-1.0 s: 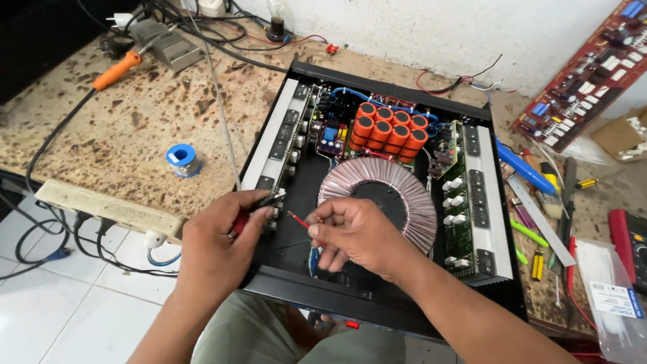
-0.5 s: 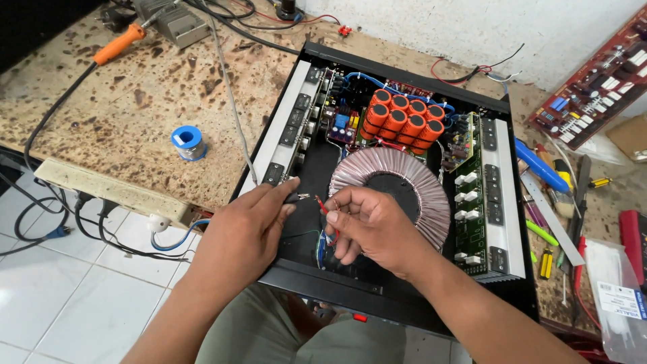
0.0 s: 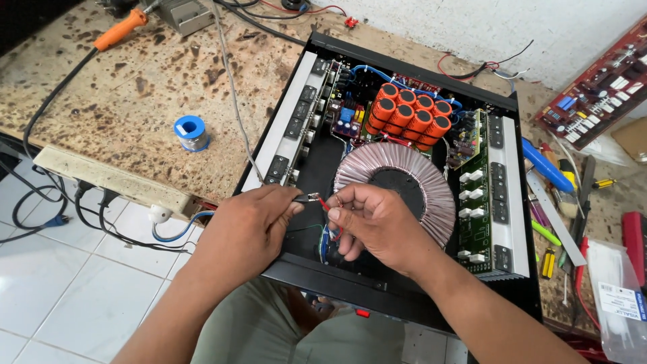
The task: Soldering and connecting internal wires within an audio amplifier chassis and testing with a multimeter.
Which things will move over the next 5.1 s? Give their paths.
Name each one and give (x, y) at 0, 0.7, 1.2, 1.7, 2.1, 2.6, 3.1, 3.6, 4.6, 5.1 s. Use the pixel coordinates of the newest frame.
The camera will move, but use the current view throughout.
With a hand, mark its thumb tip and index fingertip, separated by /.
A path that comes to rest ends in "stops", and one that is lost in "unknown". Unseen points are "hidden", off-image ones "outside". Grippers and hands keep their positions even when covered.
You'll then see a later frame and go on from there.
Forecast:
grey lead with red and black alligator clips: (297, 198) (258, 187) (243, 159) (303, 180) (307, 191) (309, 192) (276, 204) stops
short red wire: (327, 208) (330, 210) (304, 245) stops
short red wire: hidden hidden (333, 197) (334, 198) (332, 203) (337, 222) (303, 228) stops
thin black cable with plug: hidden hidden hidden hidden hidden hidden (180, 291) (180, 291) (226, 277) (250, 243)
left hand: (294, 205)/(304, 194) (272, 192)/(259, 140) (255, 165)/(259, 144) (308, 189)/(310, 174) (308, 199)/(307, 193) (311, 200)/(309, 193) (70, 192)/(106, 179) (191, 280)/(204, 278) (225, 261)/(243, 262) (246, 240)/(252, 236)
right hand: (331, 213)/(326, 212) (334, 209)/(327, 207) (334, 208)/(327, 198) (335, 206)/(329, 199) (333, 206)/(326, 199) (334, 205)/(325, 198) (343, 196)/(333, 193) (302, 213)/(287, 197) (298, 287)/(277, 274) unknown

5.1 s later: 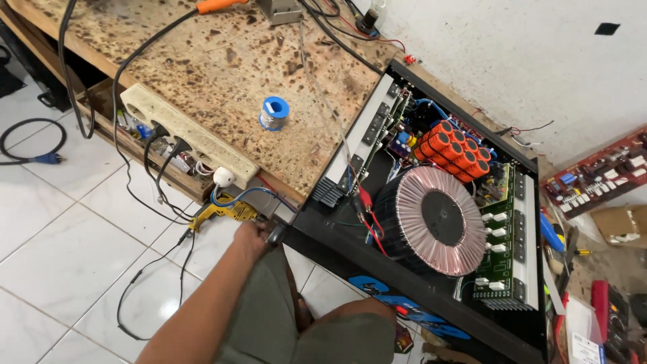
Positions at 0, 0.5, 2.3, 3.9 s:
thin black cable with plug: (259, 229) (155, 297) hidden (263, 113)
left hand: (255, 224)/(261, 222) (138, 300)/(135, 298) (318, 152)/(315, 140) (264, 122)/(265, 138)

